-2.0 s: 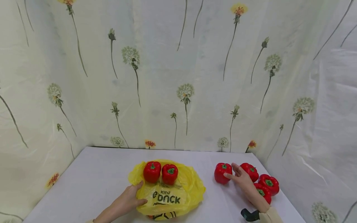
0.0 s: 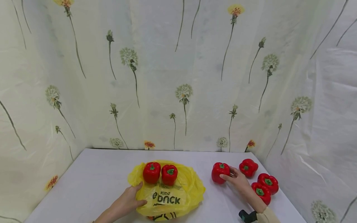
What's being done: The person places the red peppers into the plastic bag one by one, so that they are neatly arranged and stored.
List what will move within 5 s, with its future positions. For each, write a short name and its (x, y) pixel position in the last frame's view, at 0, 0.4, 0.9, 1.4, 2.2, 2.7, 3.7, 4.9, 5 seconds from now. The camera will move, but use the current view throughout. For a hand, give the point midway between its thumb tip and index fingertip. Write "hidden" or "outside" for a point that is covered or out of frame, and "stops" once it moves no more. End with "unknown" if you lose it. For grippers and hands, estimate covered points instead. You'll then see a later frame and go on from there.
red bell pepper: (221, 173) (220, 172) (220, 171) (220, 171) (219, 170) (215, 166) (201, 162) (182, 183) (183, 186)

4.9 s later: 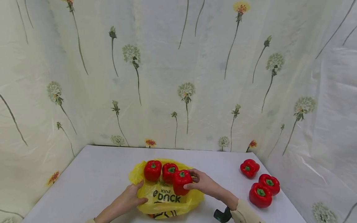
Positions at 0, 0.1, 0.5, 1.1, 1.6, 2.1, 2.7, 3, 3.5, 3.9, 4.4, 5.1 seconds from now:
red bell pepper: (182, 182) (183, 185) (188, 186) (191, 178) (189, 176) stops
right hand: (191, 175) (191, 177) (196, 179) (199, 173) (198, 170) (197, 171) (197, 172) (199, 170) (203, 170) (205, 171) (210, 175) (217, 178)

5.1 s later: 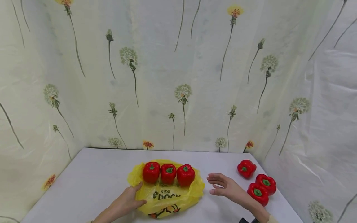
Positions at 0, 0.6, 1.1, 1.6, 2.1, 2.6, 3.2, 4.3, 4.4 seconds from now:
right hand: (214, 178) (228, 175) (239, 174) (259, 174) (266, 176) (267, 180) (266, 182) (257, 190) (256, 191)

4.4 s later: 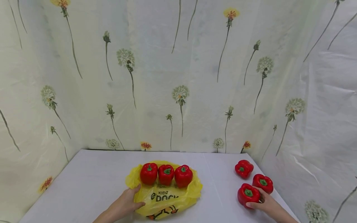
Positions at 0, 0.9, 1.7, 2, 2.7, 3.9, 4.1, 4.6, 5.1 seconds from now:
red bell pepper: (249, 196) (248, 194) (235, 185) (227, 179) (212, 174) (174, 179) (168, 181) (156, 189) (154, 191)
right hand: (254, 191) (254, 191) (242, 181) (236, 176) (220, 170) (182, 172) (177, 175) (166, 183) (161, 186)

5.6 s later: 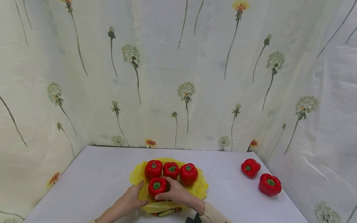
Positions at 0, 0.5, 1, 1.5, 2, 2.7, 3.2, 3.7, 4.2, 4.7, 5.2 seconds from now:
right hand: (166, 184) (164, 186) (162, 184) (163, 186) (172, 183) (189, 183) (201, 185) (213, 183) (235, 179) (253, 176) (268, 171)

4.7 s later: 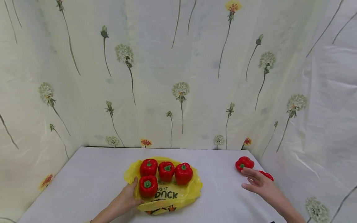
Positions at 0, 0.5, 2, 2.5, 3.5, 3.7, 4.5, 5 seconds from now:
red bell pepper: (265, 179) (265, 179) (263, 181) (263, 181) (261, 181) (260, 181) (254, 180) (248, 179)
right hand: (246, 173) (261, 168) (270, 174) (269, 176) (269, 177) (267, 176) (260, 175) (254, 173)

